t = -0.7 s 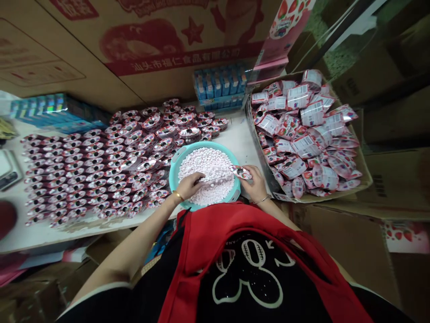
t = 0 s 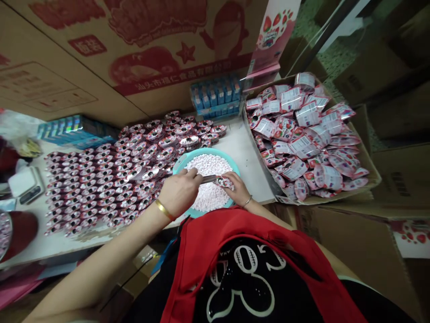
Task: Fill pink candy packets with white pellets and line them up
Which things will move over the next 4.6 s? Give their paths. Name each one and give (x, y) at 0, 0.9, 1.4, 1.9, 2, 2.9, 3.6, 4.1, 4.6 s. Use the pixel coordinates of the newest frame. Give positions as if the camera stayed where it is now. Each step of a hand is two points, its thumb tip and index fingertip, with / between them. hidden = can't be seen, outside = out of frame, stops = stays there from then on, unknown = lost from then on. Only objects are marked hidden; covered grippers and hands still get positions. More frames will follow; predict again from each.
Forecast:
narrow metal scoop: (208, 179) (217, 133) (197, 190) (217, 184) (214, 184) (194, 184) (210, 183) (206, 183) (199, 146)
pink candy packet: (225, 183) (217, 139) (212, 144) (212, 144) (212, 144) (212, 144) (212, 144) hidden hidden
pink candy packet: hidden (278, 147) (246, 200) (246, 184) (243, 183) (230, 180) (235, 177) (220, 182) (184, 150)
left hand: (200, 184)/(200, 183) (218, 139)/(214, 133) (191, 195)/(193, 194) (211, 189)/(211, 184) (206, 189)/(206, 184) (188, 186)/(190, 185) (201, 188)/(202, 183) (196, 185)/(198, 187) (187, 151)/(189, 145)
right hand: (223, 187)/(220, 177) (275, 150)/(279, 138) (249, 209)/(244, 195) (244, 192)/(246, 183) (243, 189)/(243, 181) (233, 184)/(230, 176) (236, 181)/(234, 173) (226, 185)/(219, 177) (215, 169)/(215, 154)

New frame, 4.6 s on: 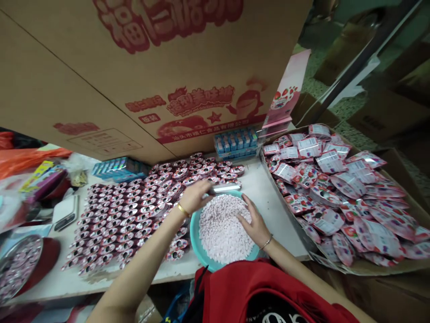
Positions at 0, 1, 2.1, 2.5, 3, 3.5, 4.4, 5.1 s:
narrow metal scoop: (225, 188) (215, 221) (234, 225) (228, 217) (234, 231) (233, 229) (249, 193) (229, 186)
pink candy packet: hidden (286, 206) (255, 225) (251, 224) (273, 220) (253, 225) (235, 195) hidden
left hand: (214, 194)/(215, 187) (208, 227)/(210, 225) (222, 228)/(224, 225) (217, 222)/(218, 220) (235, 231)/(237, 225) (223, 232)/(225, 226) (238, 197)/(239, 190) (219, 192)/(220, 188)
right hand: (240, 213)/(240, 197) (285, 204)/(290, 196) (252, 234)/(256, 222) (252, 233)/(257, 222) (269, 231)/(277, 219) (258, 232)/(256, 222) (245, 205)/(248, 192) (289, 175)/(299, 165)

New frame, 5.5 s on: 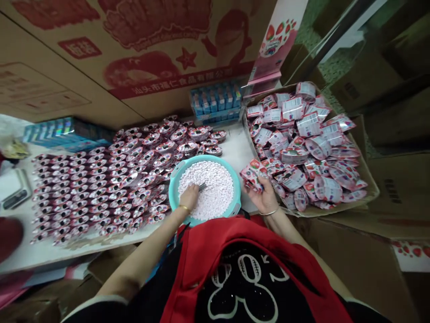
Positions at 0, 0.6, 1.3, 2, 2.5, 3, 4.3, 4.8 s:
narrow metal scoop: (202, 188) (212, 188) (206, 191) (207, 197) (214, 192) (213, 190) (209, 139) (197, 188)
pink candy packet: (254, 175) (239, 180) (222, 184) (245, 180) (244, 183) (228, 188) (214, 147) hidden
pink candy packet: hidden hidden hidden hidden hidden hidden (262, 149) (256, 171)
left hand: (198, 192)/(201, 190) (203, 194)/(204, 189) (199, 196)/(199, 196) (207, 201)/(209, 198) (204, 198)/(206, 192) (202, 195)/(202, 193) (204, 147)/(202, 141) (192, 193)/(194, 192)
right hand: (258, 175)/(249, 175) (243, 178)/(242, 176) (228, 187)/(226, 180) (243, 192)/(246, 178) (242, 192)/(248, 183) (227, 194)/(229, 185) (260, 155)/(258, 144) (260, 176)/(263, 166)

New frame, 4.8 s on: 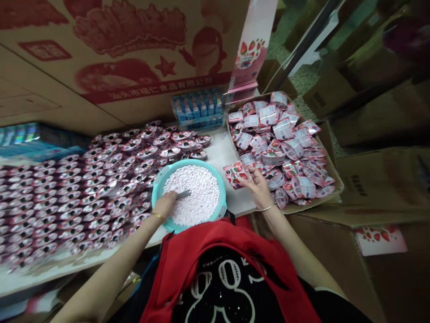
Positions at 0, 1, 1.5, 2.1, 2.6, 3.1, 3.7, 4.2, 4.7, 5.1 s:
narrow metal scoop: (182, 195) (194, 195) (189, 189) (193, 190) (194, 193) (196, 194) (183, 170) (178, 184) (193, 189) (177, 158)
pink candy packet: (236, 174) (214, 193) (212, 194) (227, 186) (217, 188) (210, 193) (181, 194) (184, 194) (194, 196) (180, 165)
left hand: (177, 200)/(179, 199) (183, 202)/(185, 198) (177, 196)/(180, 193) (195, 191)/(199, 187) (184, 199)/(186, 193) (187, 197)/(189, 202) (172, 179)/(174, 175) (171, 192)/(170, 191) (189, 203)/(187, 193) (178, 172)/(174, 164)
right hand: (240, 179)/(243, 169) (213, 199)/(214, 190) (214, 199)/(213, 191) (223, 192)/(229, 182) (220, 193)/(217, 185) (214, 197)/(210, 189) (190, 186)/(185, 179) (187, 200)/(180, 190) (193, 201)/(190, 193) (218, 171)/(217, 163)

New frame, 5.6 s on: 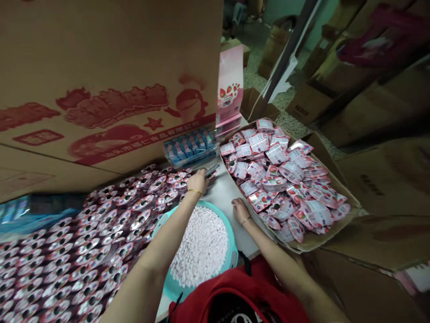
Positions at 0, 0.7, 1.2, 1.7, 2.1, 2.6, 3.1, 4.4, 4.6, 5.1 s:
narrow metal scoop: (212, 170) (201, 183) (197, 251) (204, 245) (196, 255) (182, 248) (208, 238) (174, 244) (121, 237) (110, 236)
pink candy packet: hidden (274, 184) (237, 231) (232, 238) (212, 244) (224, 234) (234, 229) (155, 263) (105, 258) hidden
left hand: (209, 178)/(206, 171) (198, 195)/(195, 189) (198, 256)/(199, 252) (191, 261)/(194, 250) (185, 268)/(187, 260) (175, 254)/(177, 251) (203, 246)/(203, 238) (164, 265)/(164, 250) (116, 255)/(115, 243) (111, 250)/(107, 243)
right hand: (234, 205)/(228, 203) (270, 185)/(278, 178) (237, 239)/(241, 224) (234, 245)/(231, 233) (221, 249)/(212, 239) (227, 240)/(224, 229) (232, 236)/(234, 225) (196, 259)/(193, 239) (206, 241)/(203, 231) (261, 191)/(261, 187)

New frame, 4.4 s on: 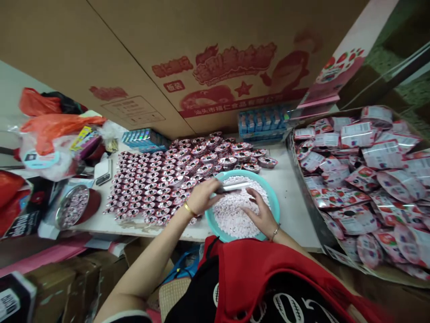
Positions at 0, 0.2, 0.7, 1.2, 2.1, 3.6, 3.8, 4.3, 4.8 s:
narrow metal scoop: (232, 187) (196, 167) (186, 166) (203, 179) (234, 201) (226, 200) (235, 207) (253, 205) (248, 201)
pink candy packet: (216, 192) (185, 175) hidden hidden hidden hidden hidden hidden hidden
pink candy packet: hidden hidden hidden (418, 177) (415, 180) (270, 201) (275, 198) (286, 196) (263, 203)
left hand: (223, 196)/(224, 188) (192, 177)/(191, 169) (185, 175)/(183, 170) unknown
right hand: (244, 207)/(245, 192) (258, 198)/(256, 190) (336, 182)/(338, 178) (386, 177)/(427, 165) (390, 182)/(423, 175) (268, 207)/(270, 198) (271, 204)/(276, 197) (280, 202)/(288, 195) (267, 210)/(263, 198)

